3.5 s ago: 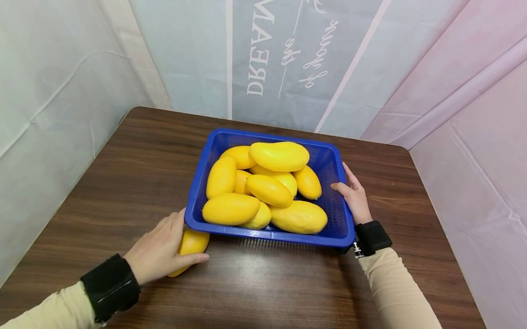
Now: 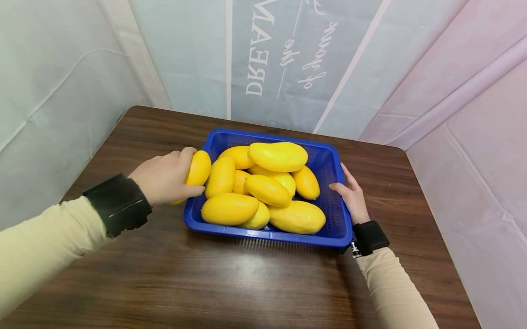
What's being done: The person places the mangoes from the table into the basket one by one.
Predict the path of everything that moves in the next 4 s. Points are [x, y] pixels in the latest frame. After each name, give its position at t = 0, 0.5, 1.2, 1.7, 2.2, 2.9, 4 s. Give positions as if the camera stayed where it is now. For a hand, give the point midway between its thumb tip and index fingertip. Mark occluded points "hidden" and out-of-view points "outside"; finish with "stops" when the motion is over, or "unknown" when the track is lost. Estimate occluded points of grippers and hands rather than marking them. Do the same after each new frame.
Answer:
yellow mango: [193, 175] [220, 170] [242, 165] [241, 166] [244, 167] stops
left hand: [198, 174] [227, 163] [253, 157] [252, 157] [255, 161] [251, 155] [204, 162]
right hand: [343, 173] [343, 173] [343, 173] [343, 173] [343, 173] [342, 171] [357, 178]

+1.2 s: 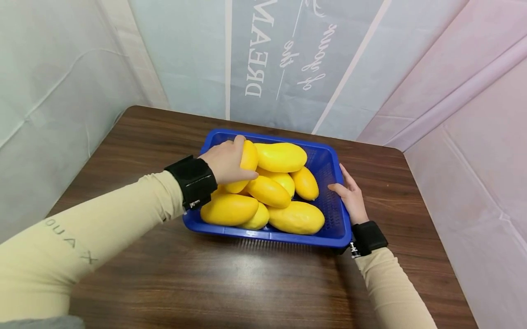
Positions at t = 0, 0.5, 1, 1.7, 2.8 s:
left hand: [253, 158] [251, 158] [254, 162] [251, 156] [204, 163]
right hand: [342, 174] [342, 173] [342, 174] [341, 171] [356, 179]

